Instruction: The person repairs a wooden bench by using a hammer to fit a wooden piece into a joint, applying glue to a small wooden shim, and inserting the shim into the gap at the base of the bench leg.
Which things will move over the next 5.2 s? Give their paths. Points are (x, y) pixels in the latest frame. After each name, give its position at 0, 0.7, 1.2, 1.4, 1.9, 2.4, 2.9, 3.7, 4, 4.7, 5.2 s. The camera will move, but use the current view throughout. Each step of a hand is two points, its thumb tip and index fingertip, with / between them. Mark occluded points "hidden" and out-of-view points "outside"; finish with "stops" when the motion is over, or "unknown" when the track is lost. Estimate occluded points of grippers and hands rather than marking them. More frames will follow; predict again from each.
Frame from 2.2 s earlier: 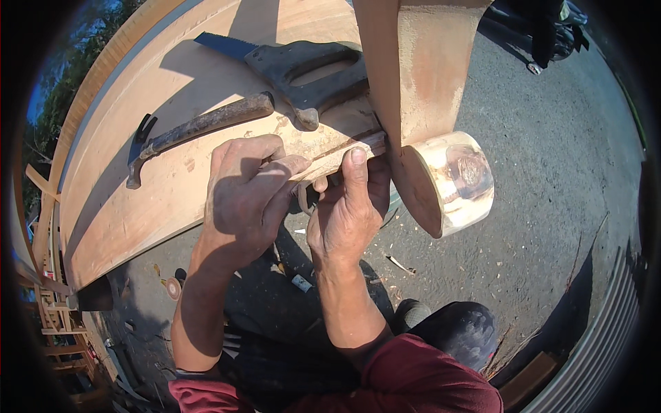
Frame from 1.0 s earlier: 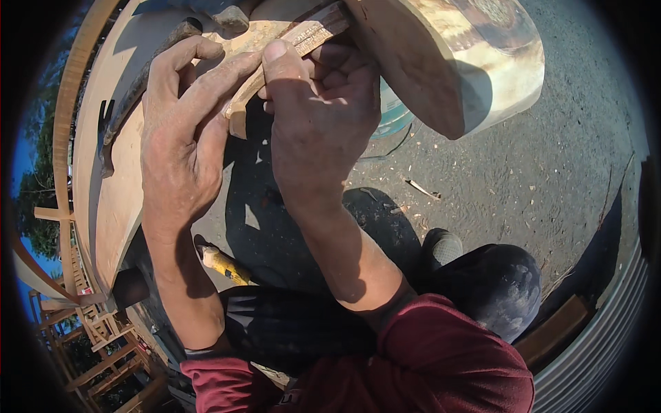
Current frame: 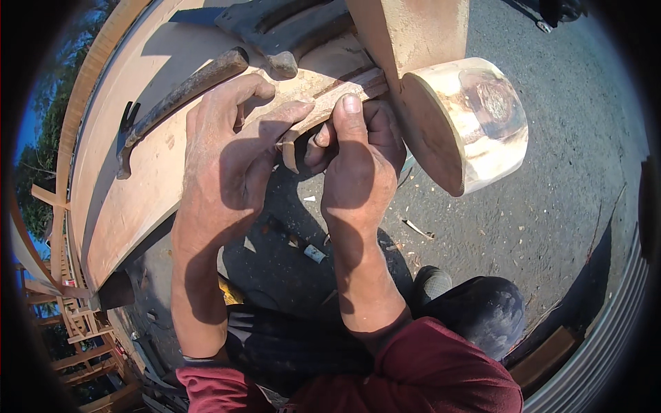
thin wooden shim with curled end: (326, 105) (327, 104) (339, 100) (345, 96) (359, 83) (353, 94) (346, 105) (366, 105) stops
small white glue bottle: hidden hidden hidden (316, 220) (316, 220) (316, 220) (312, 202) hidden (105, 50) (166, 35) (186, 38)
left hand: (256, 142)/(297, 110) (264, 134)/(298, 96) (332, 108)/(328, 80) (333, 101)/(327, 85) (342, 97)/(335, 86) (336, 91)/(330, 69) (340, 114)/(323, 24) (360, 121)/(350, 47) (365, 116)/(352, 48) (361, 111)/(351, 34) (359, 110)/(350, 32)
right hand: (351, 96)/(332, 116) (359, 92)/(342, 90) (351, 101)/(351, 77) (353, 98)/(354, 81) (368, 94)/(358, 77) (336, 204)/(344, 190) (331, 204)/(334, 194) (399, 188)/(436, 147) (389, 154)/(421, 113) (384, 138)/(401, 96) (381, 135)/(399, 89)

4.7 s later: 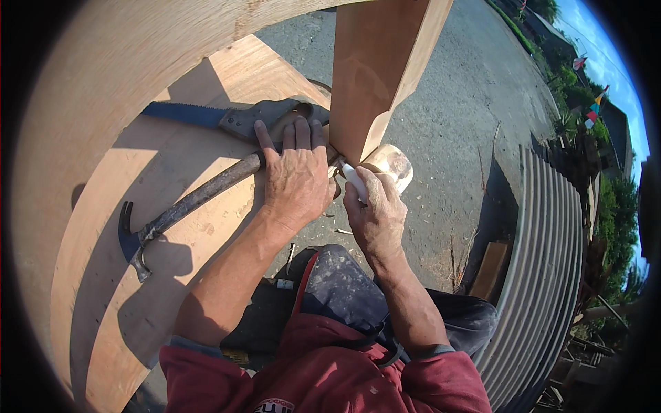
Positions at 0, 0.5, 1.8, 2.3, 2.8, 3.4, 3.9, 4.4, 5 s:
thin wooden shim with curled end: (333, 171) (333, 171) (335, 172) (330, 171) (325, 171) (315, 175) (307, 178) (314, 175) (324, 168)
small white glue bottle: (355, 182) (355, 182) (353, 184) (387, 200) (397, 223) (352, 231) (342, 221) (344, 211) (368, 219)
left hand: (328, 176)/(314, 131) (327, 175)/(313, 130) (324, 171)/(314, 128) (322, 182)/(311, 134) (322, 177)/(308, 124) (329, 170)/(310, 145) (332, 173)/(316, 145) (335, 172)/(320, 141) (333, 168)/(320, 132)
right hand: (352, 188)/(360, 169) (352, 188)/(361, 168) (347, 196)/(353, 173) (367, 200)/(382, 183) (365, 223)/(371, 201) (343, 218)/(353, 200) (334, 211)/(343, 192) (338, 207)/(345, 189) (362, 219)/(370, 205)

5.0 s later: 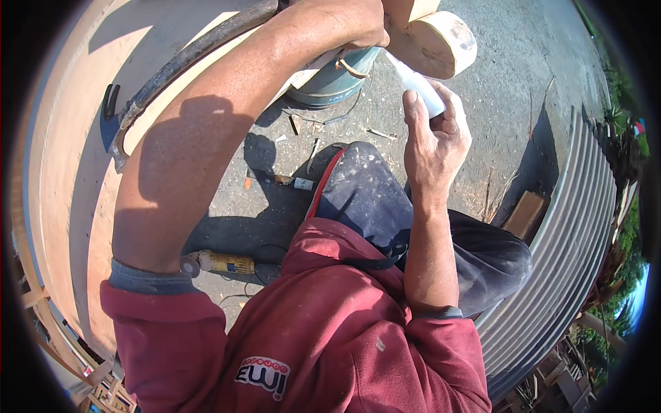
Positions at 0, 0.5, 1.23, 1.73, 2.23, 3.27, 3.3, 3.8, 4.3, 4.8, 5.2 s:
thin wooden shim with curled end: (364, 34) (375, 28) (383, 39) (365, 34) (368, 35) (357, 38) (355, 37) (355, 42) stops
small white glue bottle: (419, 90) (298, 136) hidden hidden (295, 127) stops
left hand: (375, 34)/outside (366, 33)/outside (374, 46)/outside (362, 43)/outside (360, 43)/outside stops
right hand: (409, 95)/(421, 83) (294, 145)/(300, 135) (290, 132)/(289, 128) (291, 133)/(289, 121) (296, 135)/(294, 120) (373, 46)/(357, 45) (374, 45)/(358, 43) (372, 40)/(363, 34) (370, 38)/(359, 35) (365, 39)/(358, 36) (371, 39)/(364, 35)

